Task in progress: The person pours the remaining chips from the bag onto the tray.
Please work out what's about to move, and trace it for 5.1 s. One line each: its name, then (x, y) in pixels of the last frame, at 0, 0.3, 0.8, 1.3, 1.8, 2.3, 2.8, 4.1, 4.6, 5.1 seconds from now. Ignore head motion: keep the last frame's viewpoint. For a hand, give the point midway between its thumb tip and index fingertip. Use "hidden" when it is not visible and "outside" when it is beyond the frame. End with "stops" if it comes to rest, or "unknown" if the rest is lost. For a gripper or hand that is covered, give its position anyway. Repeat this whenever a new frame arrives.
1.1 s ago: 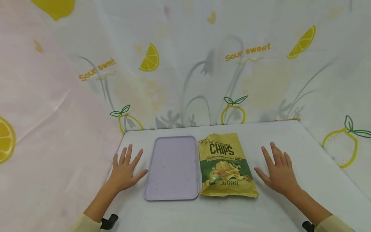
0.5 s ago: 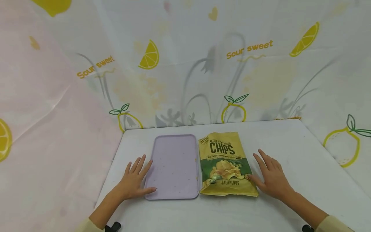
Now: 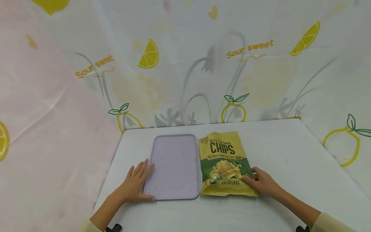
yellow and green chip bag: (225, 164) (225, 165) (224, 163) (228, 151) (221, 145) (216, 142) (212, 144) (207, 146) stops
right hand: (242, 176) (240, 177) (243, 173) (251, 162) (249, 152) (240, 141) (235, 140) (226, 137) stops

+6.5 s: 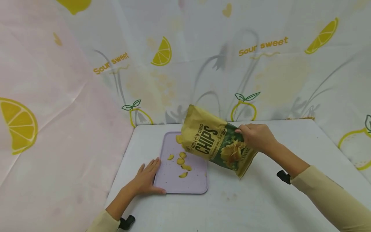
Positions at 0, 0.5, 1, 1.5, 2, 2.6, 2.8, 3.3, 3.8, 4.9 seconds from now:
right hand: (240, 133) (241, 135) (240, 136) (243, 137) (245, 137) (248, 135) (247, 135) (247, 135) (245, 139) (244, 139)

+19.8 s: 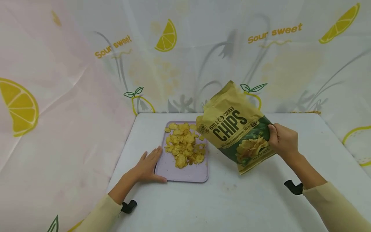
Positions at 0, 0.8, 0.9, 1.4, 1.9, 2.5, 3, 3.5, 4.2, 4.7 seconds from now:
yellow and green chip bag: (236, 129) (234, 133) (232, 132) (232, 134) (232, 135) (224, 133) (221, 128) (223, 123) (220, 120) (241, 123)
right hand: (267, 132) (261, 132) (260, 132) (260, 133) (260, 136) (255, 137) (254, 140) (256, 141) (243, 137) (254, 146)

